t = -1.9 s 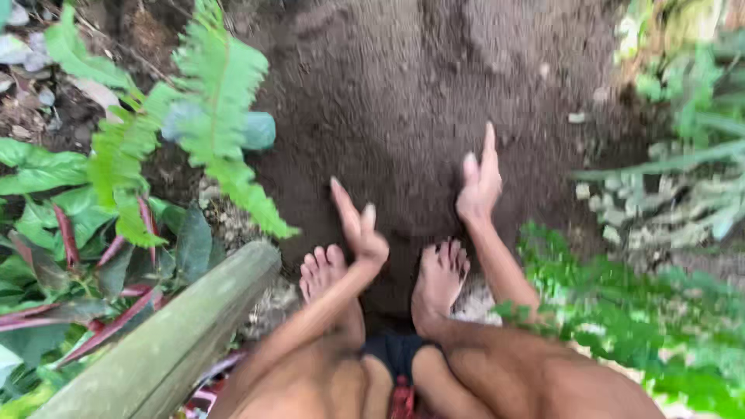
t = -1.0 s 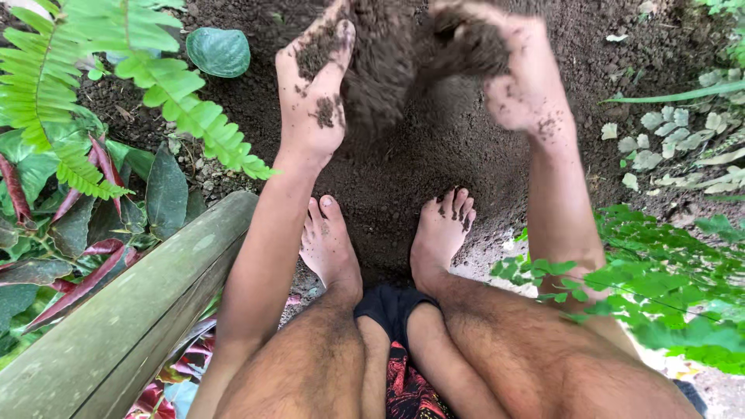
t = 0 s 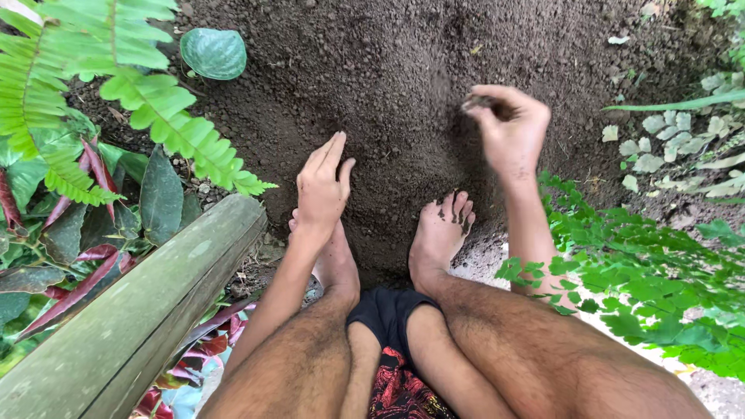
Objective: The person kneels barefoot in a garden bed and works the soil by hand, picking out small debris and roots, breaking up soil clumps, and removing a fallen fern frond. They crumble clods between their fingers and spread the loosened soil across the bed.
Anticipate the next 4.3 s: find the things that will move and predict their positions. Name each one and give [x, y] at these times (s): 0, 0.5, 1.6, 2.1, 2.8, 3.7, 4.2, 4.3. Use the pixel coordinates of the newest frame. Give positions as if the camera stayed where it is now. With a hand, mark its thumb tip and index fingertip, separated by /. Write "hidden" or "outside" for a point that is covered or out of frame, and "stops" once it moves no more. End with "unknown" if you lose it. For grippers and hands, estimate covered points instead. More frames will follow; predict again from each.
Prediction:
small dark soil clod: hidden hidden [346, 56] [398, 137] [383, 154] hidden hidden hidden
left hand: [349, 160]/[340, 134] [339, 150]/[331, 149] [343, 65]/[335, 44] [378, 145]/[389, 130] [371, 134]/[387, 122] [427, 170]/[417, 148] [423, 163]/[423, 149] [421, 165]/[420, 153]
right hand: [471, 108]/[474, 90] [496, 104]/[520, 77] [471, 137]/[470, 126] [460, 140]/[439, 121] [504, 115]/[439, 104] [489, 125]/[401, 118] [498, 131]/[406, 115] [497, 132]/[405, 115]

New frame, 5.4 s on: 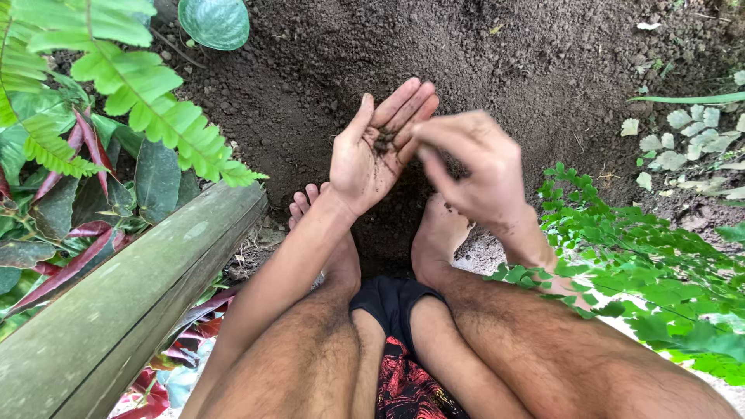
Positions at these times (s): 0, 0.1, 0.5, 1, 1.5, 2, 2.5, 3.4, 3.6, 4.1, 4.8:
left hand: [362, 96]/[414, 83] [364, 96]/[418, 76] [362, 95]/[415, 69] [416, 138]/[442, 140] [403, 134]/[414, 129] [404, 135]/[415, 126] [391, 107]/[397, 81] [373, 122]/[388, 121] [367, 122]/[379, 141] [373, 131]/[372, 160] [374, 129]/[372, 154]
right hand: [415, 149]/[413, 120] [401, 160]/[402, 127] [410, 148]/[410, 131] [430, 145]/[429, 128] [445, 118]/[445, 115] [484, 8]/[452, 10] outside [399, 134]/[399, 118] [380, 115]/[376, 100] [314, 62]/[303, 44] [320, 52]/[308, 35]

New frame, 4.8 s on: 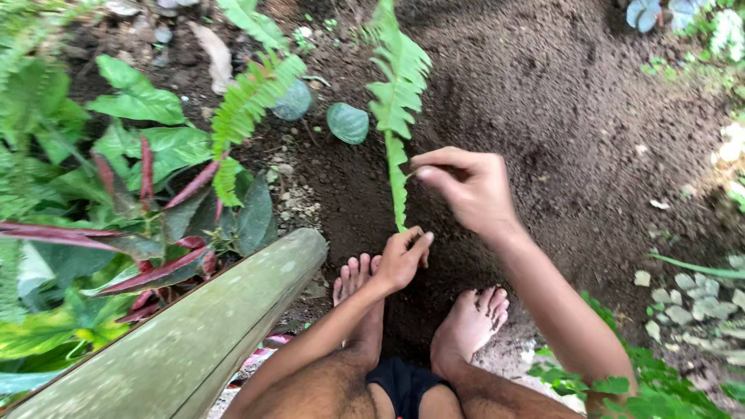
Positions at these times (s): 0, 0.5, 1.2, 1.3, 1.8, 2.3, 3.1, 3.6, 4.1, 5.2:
thin root strand: [409, 176] [477, 237] [472, 238] [471, 238] [468, 239] [459, 241] [472, 244] [479, 240] hidden hidden
left hand: [432, 234]/[424, 253] [470, 259]/[466, 204] [461, 250]/[463, 238] [462, 252]/[466, 239] [446, 243]/[448, 234] [449, 245]/[450, 236] [437, 247]/[435, 236] [427, 240]/[422, 229] [463, 279]/[469, 229] [438, 251]/[441, 248]
right hand: [425, 177]/[420, 165] [491, 237]/[493, 222] [514, 236]/[524, 218] [499, 253]/[504, 223] [488, 243]/[489, 231] [503, 242]/[504, 223] [499, 245]/[503, 235] [522, 241]/[525, 235] [482, 260]/[486, 249] [686, 213]/[675, 216]

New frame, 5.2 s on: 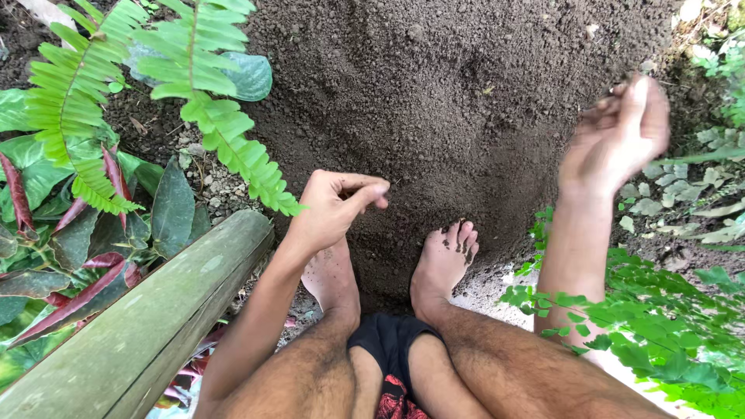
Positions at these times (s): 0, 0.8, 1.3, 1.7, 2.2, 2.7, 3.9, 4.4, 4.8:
left hand: [382, 190]/[387, 187] [427, 222]/[424, 170] [403, 196]/[415, 194] [386, 196]/[404, 195] [358, 178]/[363, 171] [371, 183]/[370, 176] [360, 169]/[324, 130] [369, 176]/[335, 130] [355, 145]/[289, 109]
right hand: [640, 80]/[628, 87] [443, 187]/[436, 183] [470, 156]/[466, 146] unknown

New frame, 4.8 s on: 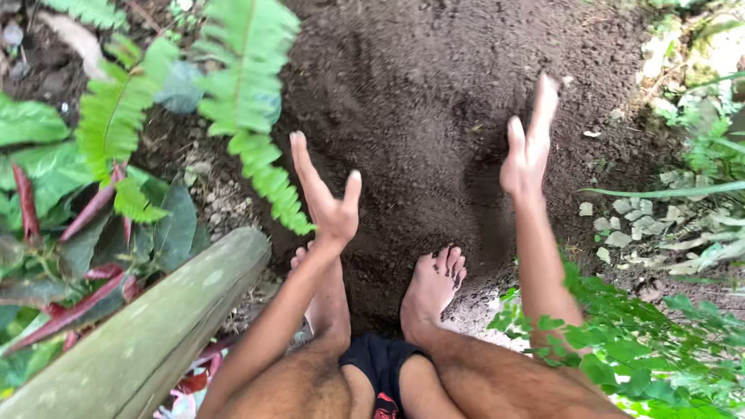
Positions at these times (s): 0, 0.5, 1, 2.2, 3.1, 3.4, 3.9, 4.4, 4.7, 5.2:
left hand: [355, 174]/[297, 138] [340, 147]/[327, 118] [327, 154]/[364, 139] [351, 167]/[396, 143] [347, 159]/[334, 130] [342, 175]/[293, 140] [360, 150]/[328, 127] [351, 171]/[359, 161] [326, 169]/[349, 159] [321, 159]/[343, 148]
right hand: [512, 118]/[545, 79] [519, 101]/[507, 90] [425, 178]/[418, 152] [468, 158]/[435, 150] [371, 306]/[344, 263] [392, 242]/[385, 226] [477, 130]/[486, 97] [439, 167]/[422, 146] [430, 177]/[422, 155] [411, 167]/[414, 149]

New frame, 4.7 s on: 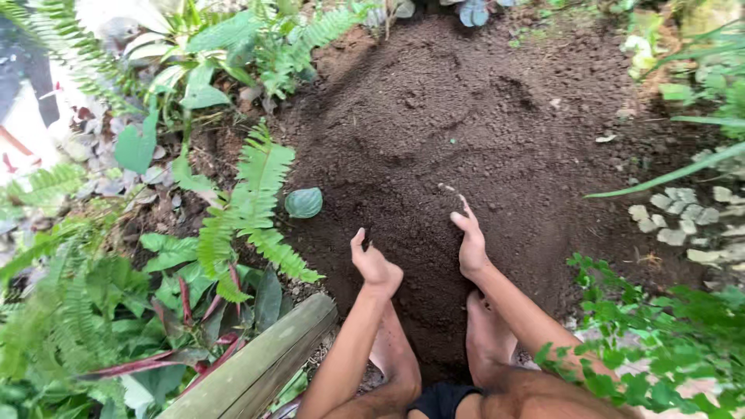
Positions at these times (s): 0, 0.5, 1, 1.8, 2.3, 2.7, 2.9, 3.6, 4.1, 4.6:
left hand: [365, 233]/[383, 220] [359, 225]/[378, 212] [369, 225]/[366, 211] [364, 190]/[373, 179] [362, 191]/[376, 179] [360, 211]/[382, 199] [356, 215]/[378, 201] [368, 203]/[382, 200] [371, 203]/[384, 202] [373, 201]/[393, 189]
right hand: [456, 217]/[446, 199] [435, 213]/[437, 196] [435, 196]/[464, 161] [429, 180]/[420, 168] [419, 180]/[413, 170] [408, 203]/[404, 192] [406, 206]/[402, 195] [430, 199]/[421, 201] [431, 195]/[421, 206] [440, 188]/[437, 186]

